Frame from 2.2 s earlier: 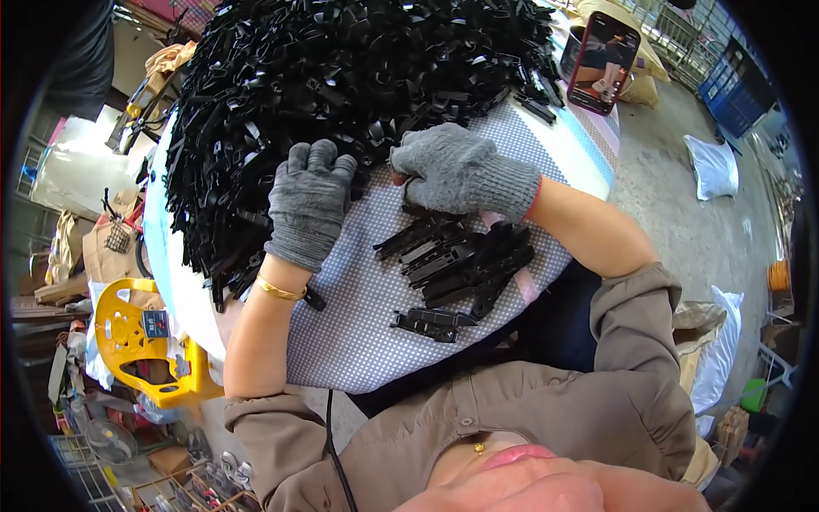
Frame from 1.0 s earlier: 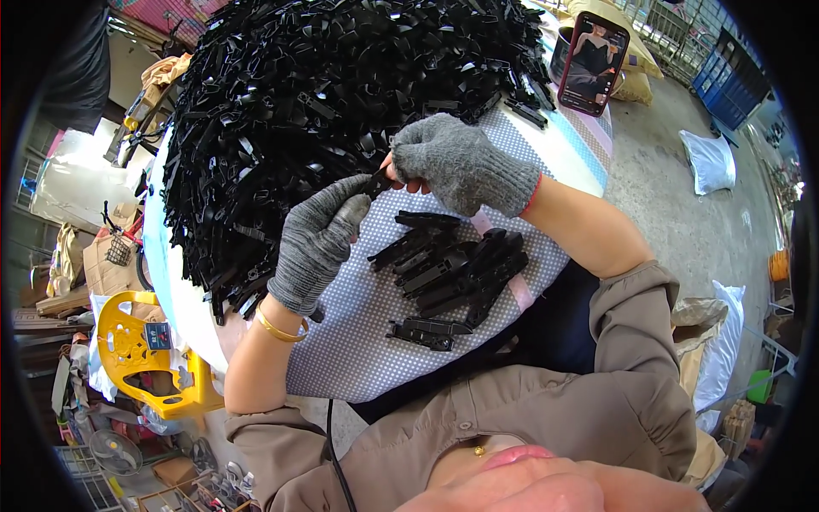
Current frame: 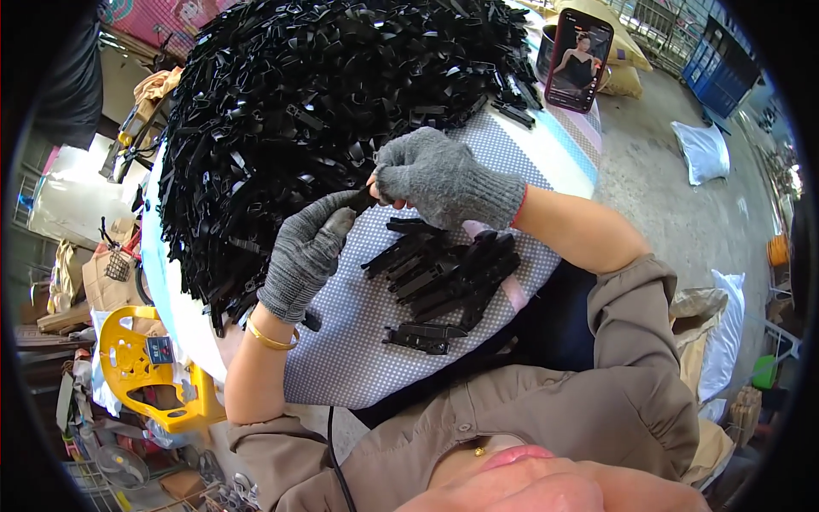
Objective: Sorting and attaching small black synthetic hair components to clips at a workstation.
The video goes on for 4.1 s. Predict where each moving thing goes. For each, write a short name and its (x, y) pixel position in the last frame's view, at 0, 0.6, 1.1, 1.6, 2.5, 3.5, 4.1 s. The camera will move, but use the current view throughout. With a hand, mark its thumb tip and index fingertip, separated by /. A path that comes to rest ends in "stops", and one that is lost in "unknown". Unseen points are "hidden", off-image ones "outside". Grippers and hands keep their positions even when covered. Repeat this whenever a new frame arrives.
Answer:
black plastic clip: hidden hidden hidden (340, 191) (371, 222) (400, 207) (450, 225)
left hand: (351, 214)/(357, 200) (398, 235)/(399, 218) (408, 265)/(399, 228) (327, 220)/(335, 203) (367, 237)/(347, 222) (373, 224)/(380, 211) (436, 268)/(432, 235)
right hand: (377, 182)/(384, 194) (342, 208)/(333, 219) (385, 157)/(397, 151) (396, 188)/(399, 168) (394, 208)/(385, 192) (352, 166)/(366, 191) (403, 130)/(426, 137)

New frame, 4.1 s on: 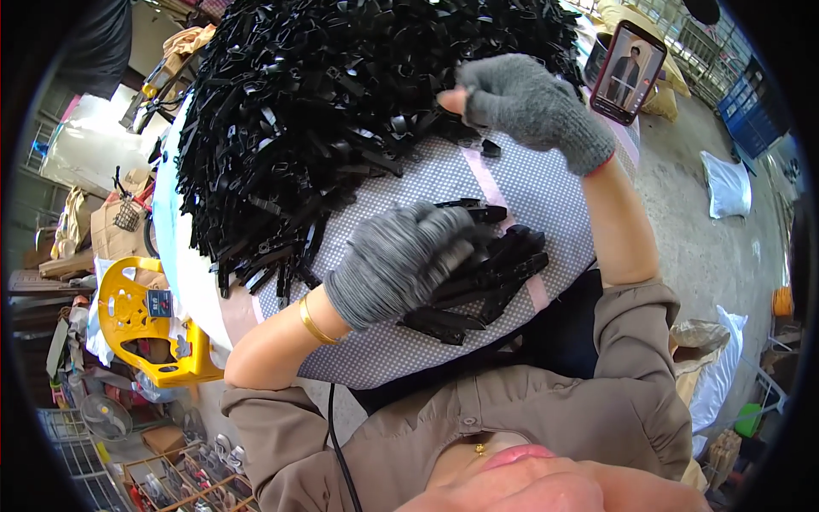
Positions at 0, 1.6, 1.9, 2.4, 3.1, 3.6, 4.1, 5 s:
black plastic clip: hidden (377, 161) (397, 163) (403, 169) (400, 167) (434, 178) (435, 179) hidden
black plastic clip: hidden (400, 194) (400, 194) (400, 194) (400, 194) hidden hidden (383, 191)
left hand: (463, 255)/(464, 221) (350, 169)/(372, 161) (373, 174)/(384, 167) (387, 174)/(394, 167) (382, 168)/(393, 170) (400, 185)/(410, 185) (410, 192)/(415, 183) (429, 279)/(429, 243)
right hand: (449, 109)/(470, 120) (424, 169)/(414, 167) (420, 132)/(407, 138) (414, 148)/(404, 149) (410, 141)/(401, 145) (396, 125)/(396, 155) (403, 94)/(378, 132) (405, 191)/(408, 180)

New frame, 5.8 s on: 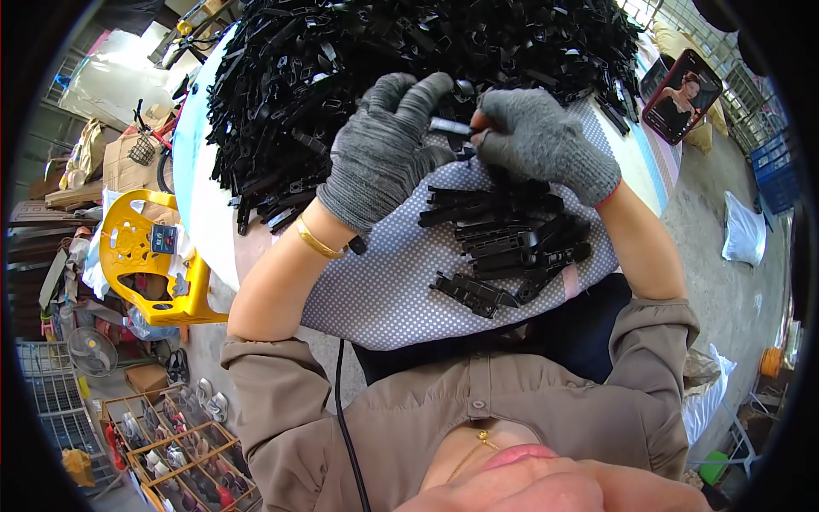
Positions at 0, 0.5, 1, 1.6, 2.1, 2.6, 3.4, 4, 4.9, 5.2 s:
black plastic clip: (450, 127) (417, 103) (439, 115) (466, 121) (462, 129) (470, 133) (464, 123) (492, 160) hidden hidden
left hand: (452, 151)/(442, 101) (419, 120)/(425, 114) (419, 126)/(441, 118) (442, 135)/(448, 120) (441, 138)/(445, 134) (447, 142)/(457, 137) (437, 135)/(452, 129) (480, 176)/(485, 160) (464, 147)/(461, 127) (452, 143)/(438, 125)
right hand: (479, 140)/(484, 124) (487, 166)/(490, 144) (466, 171)/(463, 150) (483, 94)/(479, 107) (475, 112)/(480, 129) (478, 113)/(479, 124) (475, 100)/(472, 116) (453, 124)/(437, 137) (533, 92)/(541, 79) (527, 100)/(530, 84)

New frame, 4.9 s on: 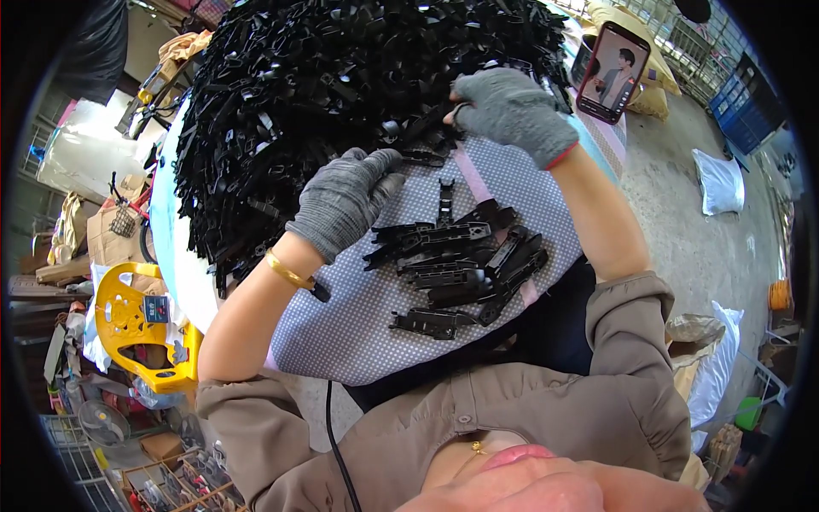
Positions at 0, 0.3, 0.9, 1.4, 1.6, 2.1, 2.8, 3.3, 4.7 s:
black plastic clip: (420, 159) (411, 163) (357, 166) (390, 168) (393, 163) (398, 166) (441, 190) (451, 253) (451, 253)
black plastic clip: hidden hidden hidden hidden hidden hidden (414, 162) (428, 163) (397, 153)
left hand: (399, 185)/(394, 165) (391, 182)/(376, 167) (388, 181)/(374, 163) (378, 177)/(376, 160) (382, 177)/(387, 169) (384, 174)/(387, 167) (432, 202)/(432, 190) (421, 177)/(425, 150) (378, 163)/(390, 152)
right hand: (458, 113)/(465, 98) (454, 122)/(456, 106) (426, 146)/(405, 142) (407, 161)/(390, 153) (407, 142)/(393, 146) (410, 149)/(396, 154) (431, 80)/(406, 108) (470, 84)/(475, 72) (407, 135)/(404, 139)

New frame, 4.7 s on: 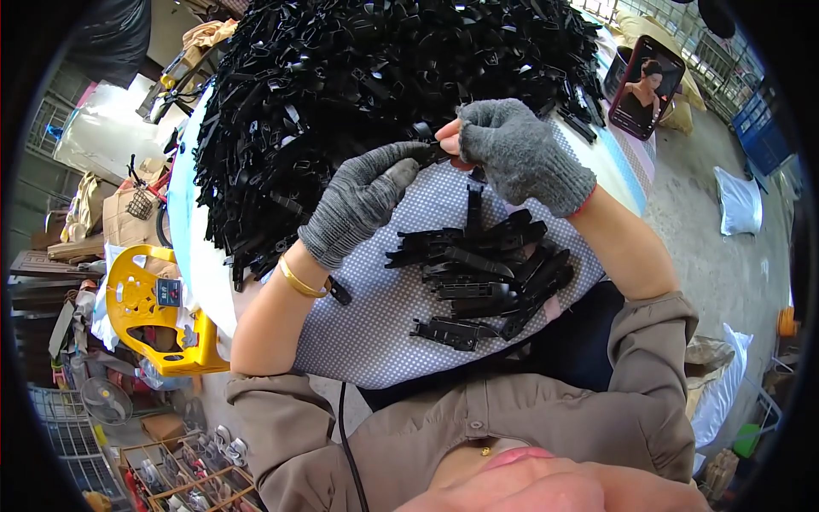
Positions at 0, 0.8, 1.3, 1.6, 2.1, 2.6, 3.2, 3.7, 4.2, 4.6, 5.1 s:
black plastic clip: hidden hidden hidden hidden hidden hidden (435, 142) (439, 145) (450, 160) hidden hidden
left hand: (412, 163)/(424, 152) (419, 171)/(424, 168) (466, 207)/(472, 185) (452, 211)/(453, 197) (451, 144)/(451, 114) (446, 138)/(440, 127) (411, 142)/(429, 135) (421, 154)/(432, 153) (429, 167)/(439, 164) (458, 197)/(465, 185) (439, 197)/(438, 175)
right hand: (444, 137)/(440, 140) (445, 146)/(445, 148) (428, 124)/(403, 168) (496, 65)/(496, 83) (477, 179)/(478, 162) (473, 148)/(465, 137) (463, 107)/(452, 110) (453, 121)/(448, 126) (442, 127)/(440, 147) (423, 155)/(411, 173) (469, 106)/(476, 99)

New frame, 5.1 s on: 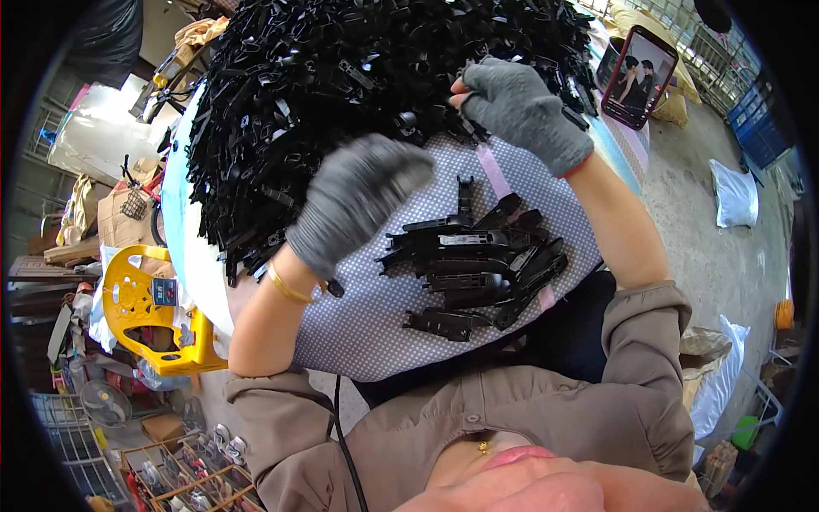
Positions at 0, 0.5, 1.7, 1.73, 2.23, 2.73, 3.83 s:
black plastic clip: hidden hidden (354, 103) (355, 103) (392, 129) (418, 146) (425, 144)
left hand: (428, 188)/(427, 166) (373, 166)/(369, 136) (347, 109)/(352, 95) (343, 108)/(352, 95) (378, 133)/(401, 119) (413, 162)/(423, 144) (413, 162)/(417, 158)
right hand: (457, 97)/(465, 91) (446, 113)/(447, 91) (444, 147)/(436, 129) (442, 144)/(434, 127) (419, 158)/(417, 142) (430, 123)/(421, 100) (429, 125)/(438, 144)

